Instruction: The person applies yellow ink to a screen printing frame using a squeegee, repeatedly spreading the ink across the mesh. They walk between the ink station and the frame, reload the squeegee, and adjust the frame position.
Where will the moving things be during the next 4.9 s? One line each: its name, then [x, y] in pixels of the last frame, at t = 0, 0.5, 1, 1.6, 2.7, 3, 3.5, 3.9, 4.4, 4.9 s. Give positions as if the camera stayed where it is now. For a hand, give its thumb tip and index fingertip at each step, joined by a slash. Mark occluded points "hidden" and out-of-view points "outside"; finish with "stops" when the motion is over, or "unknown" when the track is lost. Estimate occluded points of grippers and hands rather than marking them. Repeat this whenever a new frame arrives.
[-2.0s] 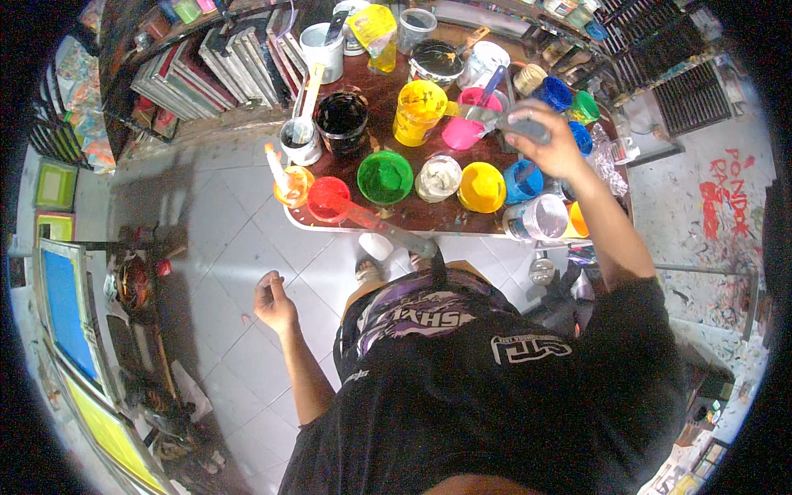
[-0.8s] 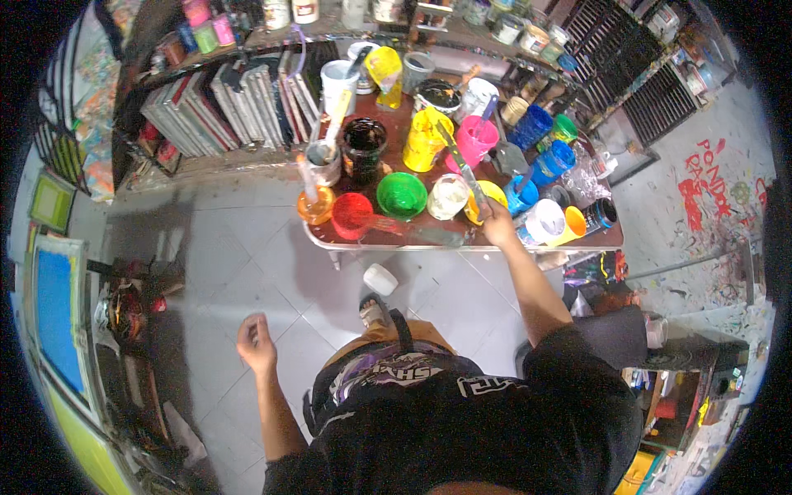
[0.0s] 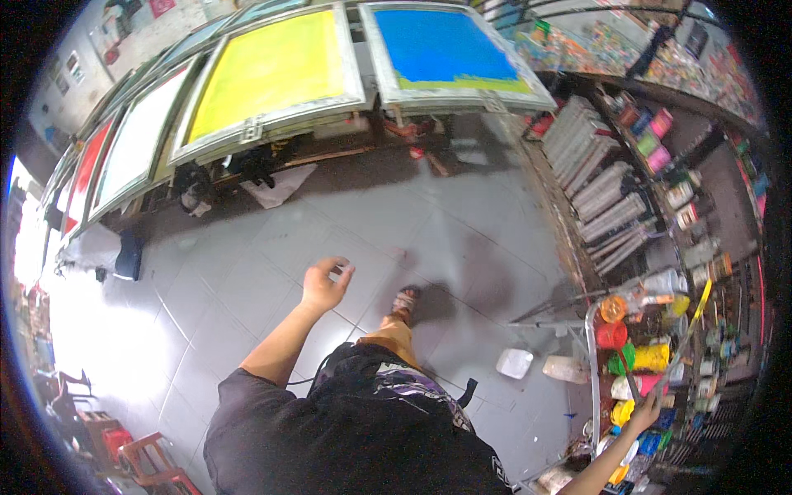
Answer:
long metal ink spatula with yellow tip: [681, 346] [394, 66] [348, 87] [341, 88] [344, 89] [342, 87] [339, 82] [318, 98] [268, 102] [234, 115]
yellow screen printing frame: [270, 72] [270, 72] [274, 100] [275, 103] [274, 100] [273, 100] [271, 102] [270, 102] stops
left hand: [350, 270]/[344, 263] [184, 147]/[179, 144] [181, 144]/[175, 142] [182, 143]/[176, 141] [186, 140]/[179, 139] [186, 140]/[179, 138] [186, 141]/[179, 139] [190, 137]/[182, 135] [187, 140]/[183, 136] [187, 143]/[183, 135]
right hand: [647, 391]/[655, 386] [435, 112]/[434, 89] [371, 103]/[366, 85] [354, 102]/[353, 87] [354, 106]/[357, 92] [353, 101]/[356, 88] [351, 95]/[351, 78] [347, 97]/[340, 79] [304, 92]/[295, 80] [270, 101]/[262, 96]

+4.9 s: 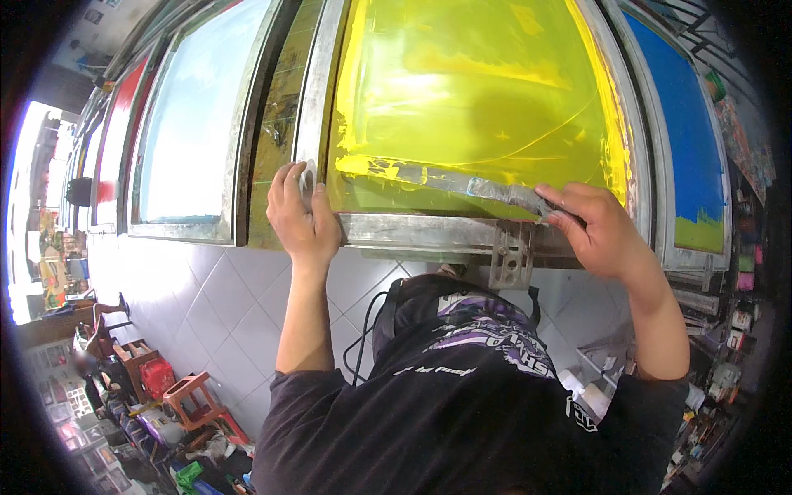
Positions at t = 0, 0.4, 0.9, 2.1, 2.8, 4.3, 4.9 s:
long metal ink spatula with yellow tip: [455, 183] [456, 144] [518, 133] [575, 236] [603, 211] [649, 197] [652, 130]
yellow screen printing frame: [476, 99] [467, 59] [466, 57] [493, 98] [492, 97] [493, 93] [496, 91]
left hand: [317, 189]/[303, 165] [319, 190]/[297, 165] [326, 173]/[302, 154] [306, 179]/[291, 160] [303, 181]/[288, 161] [299, 186]/[285, 166] [302, 190]/[288, 165]
right hand: [556, 218]/[540, 189] [550, 186]/[539, 157] [609, 212]/[603, 180] [623, 301]/[627, 276] [643, 283]/[645, 260] [662, 274]/[669, 253] [676, 182]/[678, 165]

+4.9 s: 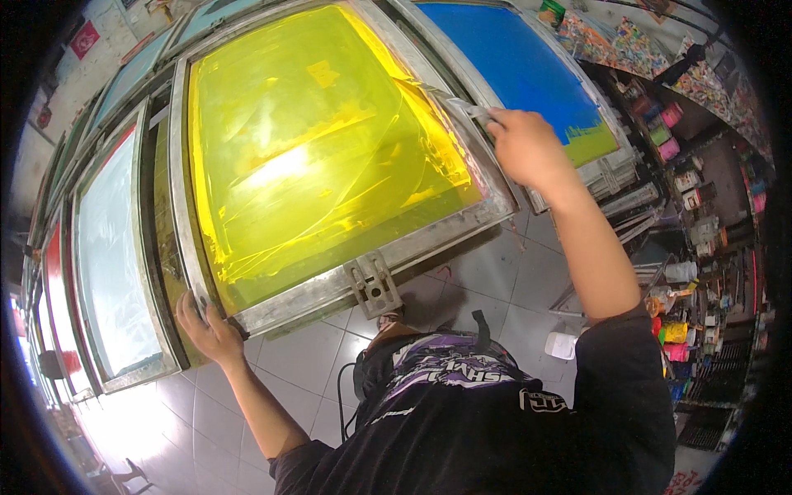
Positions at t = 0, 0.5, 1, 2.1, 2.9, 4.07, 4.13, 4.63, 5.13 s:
long metal ink spatula with yellow tip: [452, 103] [448, 136] [454, 153] [464, 147] [445, 161] [456, 169] [454, 170] [478, 154] [490, 194]
right hand: [498, 130]/[496, 113] [514, 198]/[494, 201] [499, 212]/[495, 187] [524, 204]/[510, 191] [481, 222]/[481, 202] [489, 246]/[493, 211] [493, 249]/[496, 214] [503, 242]/[515, 202] [516, 289]/[520, 245]

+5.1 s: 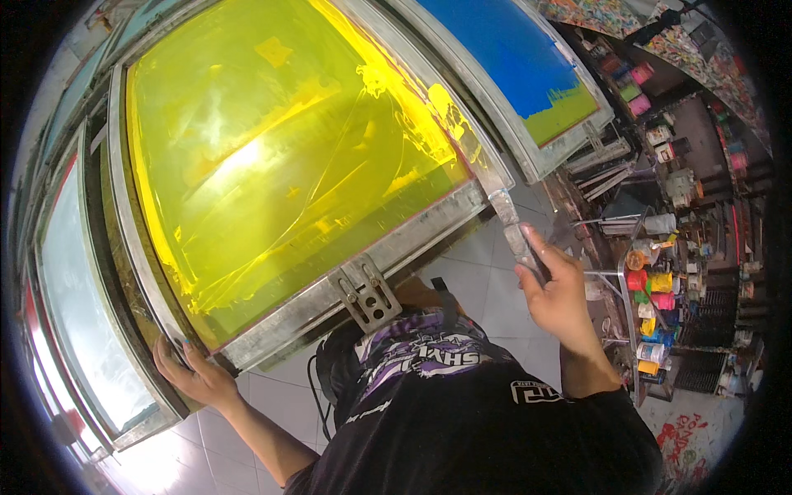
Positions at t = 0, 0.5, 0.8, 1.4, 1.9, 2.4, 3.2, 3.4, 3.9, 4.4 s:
long metal ink spatula with yellow tip: [486, 171] [474, 166] [451, 138] [454, 165] [440, 145] [448, 119] [446, 129] [443, 124] [438, 79] [596, 160]
yellow screen printing frame: [275, 148] [272, 152] [273, 149] [272, 148] [272, 148] [272, 147] [271, 144] [273, 143] [279, 150] [694, 301]
right hand: [523, 273]/[526, 227] [510, 256]/[512, 211] [493, 234]/[502, 188] [502, 257]/[503, 221] [498, 207]/[492, 180] [498, 193]/[491, 161] [509, 184]/[501, 163] [504, 171]/[496, 153] [482, 151]/[474, 120] [589, 254]/[598, 219]

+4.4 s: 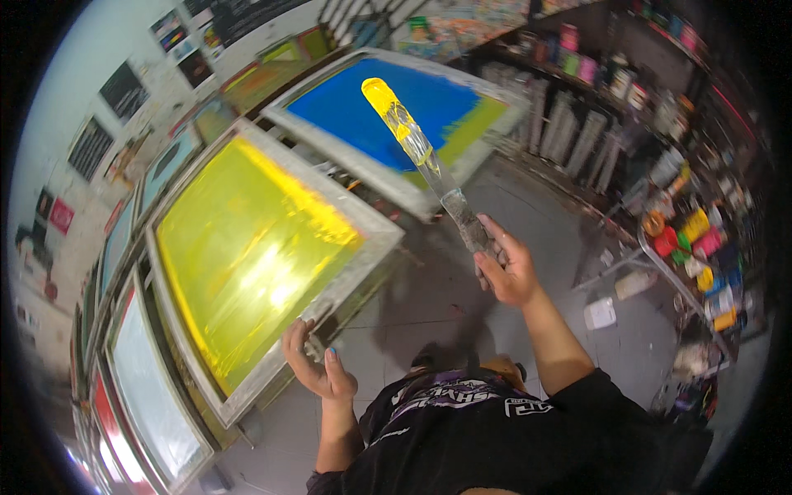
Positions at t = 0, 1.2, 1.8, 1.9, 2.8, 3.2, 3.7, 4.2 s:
long metal ink spatula with yellow tip: [433, 173] [726, 308] [697, 302] [696, 304] [697, 316] [701, 322] [695, 304] [685, 308]
left hand: [329, 349]/[303, 323] [694, 267]/[697, 258] [672, 299]/[671, 293] [670, 300]/[668, 294] stops
right hand: [479, 257]/[478, 219] [712, 340]/[717, 332] [690, 334]/[694, 325] [689, 335]/[692, 327] [694, 348]/[695, 340] [699, 351]/[700, 344] [691, 328]/[688, 325] [681, 332]/[679, 328]

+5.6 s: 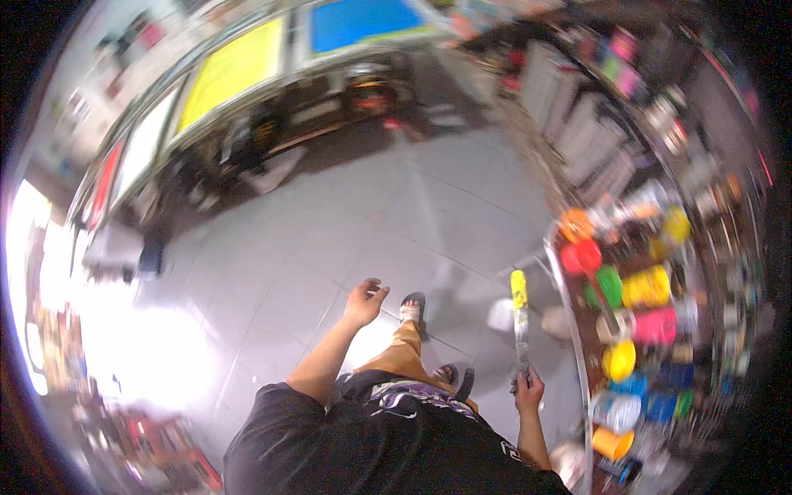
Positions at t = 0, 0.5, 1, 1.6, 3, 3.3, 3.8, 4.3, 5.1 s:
long metal ink spatula with yellow tip: [521, 328] [291, 190] [256, 125] [262, 72] [263, 71] [257, 61] [258, 63] [262, 50] [260, 27]
yellow screen printing frame: [231, 72] [231, 72] [231, 72] [231, 72] [234, 92] stops
left hand: [385, 289]/[376, 282] [220, 321]/[219, 323] [190, 236]/[188, 240] [161, 166]/[158, 164] [176, 131]/[171, 134] stops
right hand: [520, 373]/[521, 365] [319, 238]/[318, 228] [273, 159]/[275, 146] [262, 91]/[271, 79] [258, 82]/[261, 72] [256, 62]/[262, 54] [263, 49]/[257, 49] [261, 27]/[267, 29] [264, 9]/[268, 11]

